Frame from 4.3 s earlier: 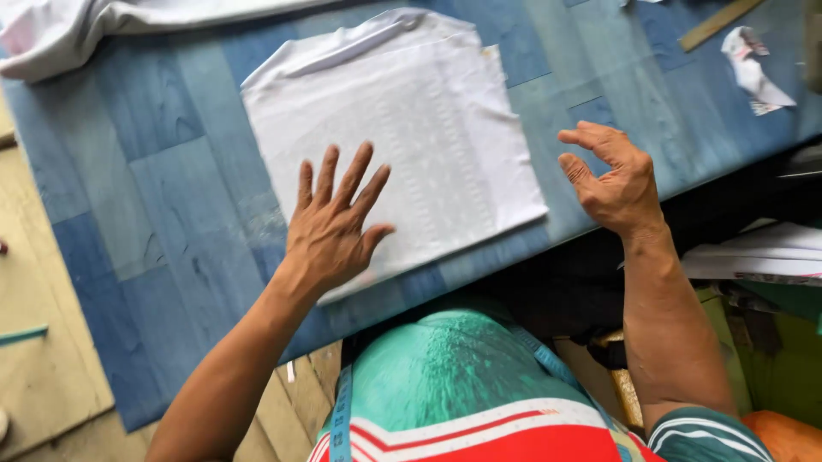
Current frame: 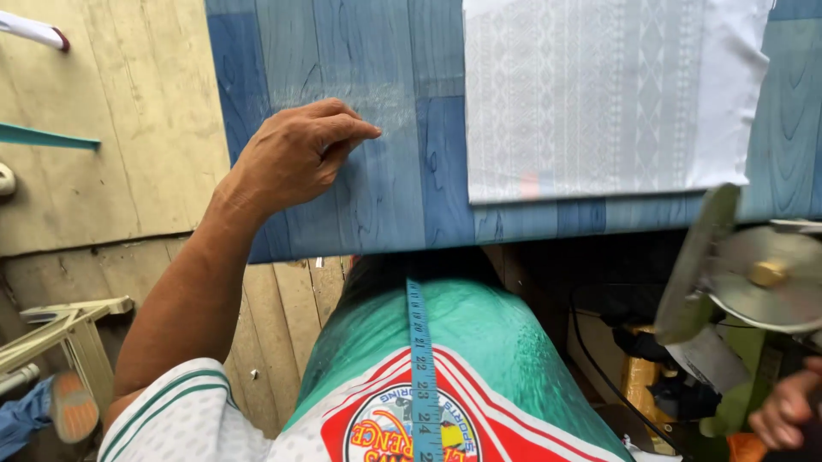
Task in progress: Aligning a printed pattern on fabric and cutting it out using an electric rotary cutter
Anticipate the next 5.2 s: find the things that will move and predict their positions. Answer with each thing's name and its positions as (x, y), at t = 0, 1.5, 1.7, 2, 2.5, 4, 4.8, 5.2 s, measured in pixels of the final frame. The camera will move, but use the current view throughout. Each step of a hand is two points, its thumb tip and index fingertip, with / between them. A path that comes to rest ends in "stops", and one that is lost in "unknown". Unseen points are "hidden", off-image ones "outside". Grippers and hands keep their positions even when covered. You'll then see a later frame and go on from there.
electric rotary cutter: (760, 280) hidden (551, 275) (585, 358) (573, 354) (552, 329) (549, 325) (549, 322)
left hand: (353, 138)/(376, 136) (417, 215)/(413, 219) (398, 212)/(393, 216) (415, 212)/(415, 211) (448, 199)/(445, 202) stops

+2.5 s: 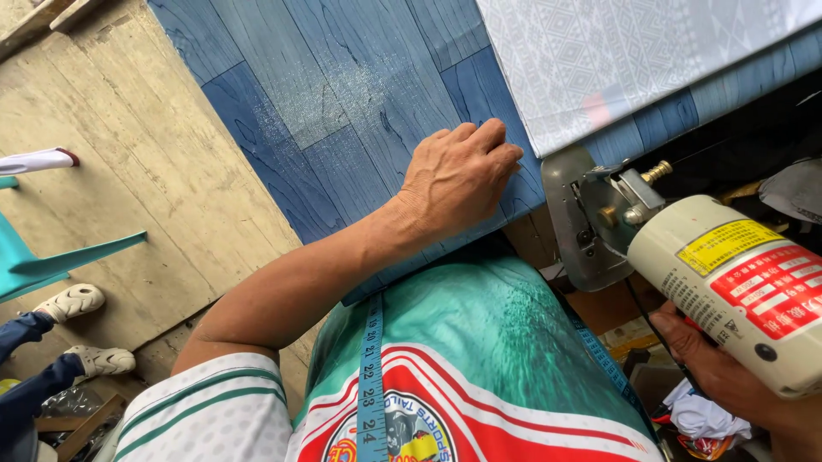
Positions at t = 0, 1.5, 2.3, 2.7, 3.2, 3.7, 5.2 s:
electric rotary cutter: (700, 259) (671, 245) (667, 242) (666, 240) (671, 239) (668, 235) (672, 220)
right hand: (654, 329)/(682, 298) (628, 305)/(641, 288) (622, 300)/(636, 282) (622, 297)/(630, 282) (621, 299)/(637, 286) (618, 286)/(648, 274) (619, 285)/(638, 268)

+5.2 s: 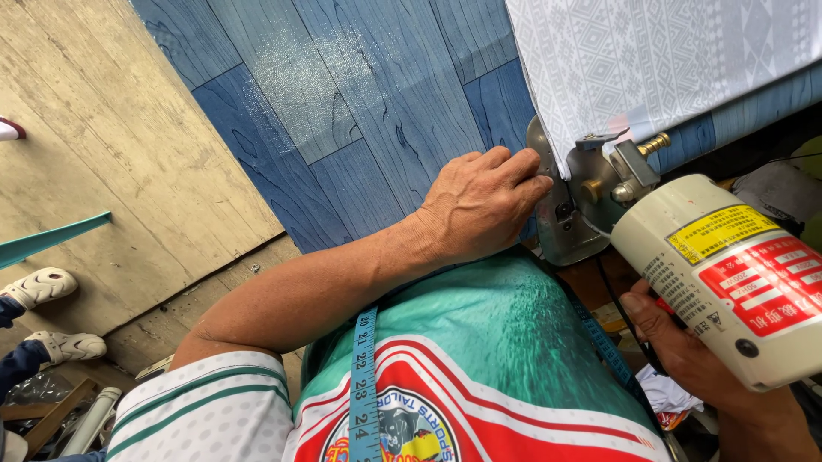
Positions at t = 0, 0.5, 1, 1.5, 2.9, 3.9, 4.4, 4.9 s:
electric rotary cutter: (687, 244) (689, 233) (688, 224) (689, 216) (690, 197) (696, 171) (697, 159) (698, 132)
thin white fabric offcut strip: hidden hidden hidden hidden (550, 138) (544, 125) (541, 119) (538, 111)
left hand: (535, 192)/(532, 193) (535, 192)/(530, 193) (534, 192)/(532, 190) (535, 187)/(547, 179) (536, 183)/(535, 187) (537, 184)/(533, 193) stops
right hand: (630, 304)/(650, 288) (630, 295)/(651, 279) (634, 289)/(652, 267) (635, 289)/(646, 257) (626, 268)/(646, 247) (623, 251)/(631, 238) (629, 233)/(631, 223) (631, 212)/(633, 202)

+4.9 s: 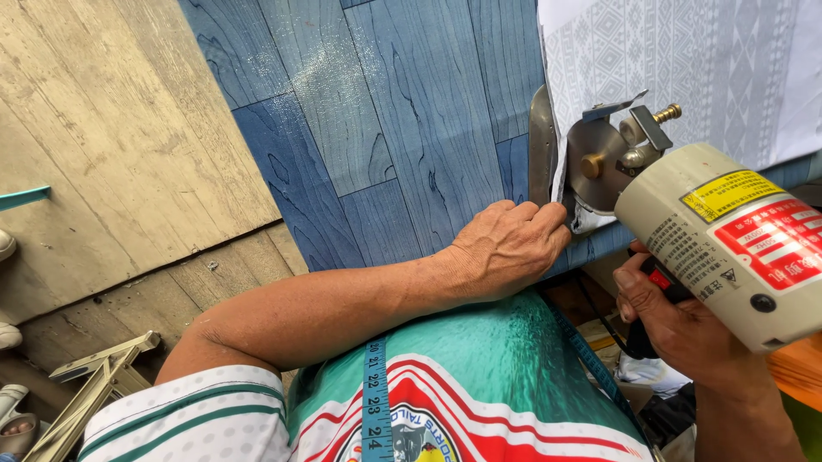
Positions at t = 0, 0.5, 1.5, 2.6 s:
electric rotary cutter: (691, 212) (700, 186) (696, 88) outside
thin white fabric offcut strip: (559, 171) (559, 164) (553, 151) (559, 190)
left hand: (549, 237)/(546, 246) (554, 234)/(546, 246) (557, 236)/(550, 243) (550, 278)/(558, 266)
right hand: (627, 271)/(628, 262) (628, 252)/(633, 246) (628, 173)/(639, 156) (640, 73)/(635, 53)

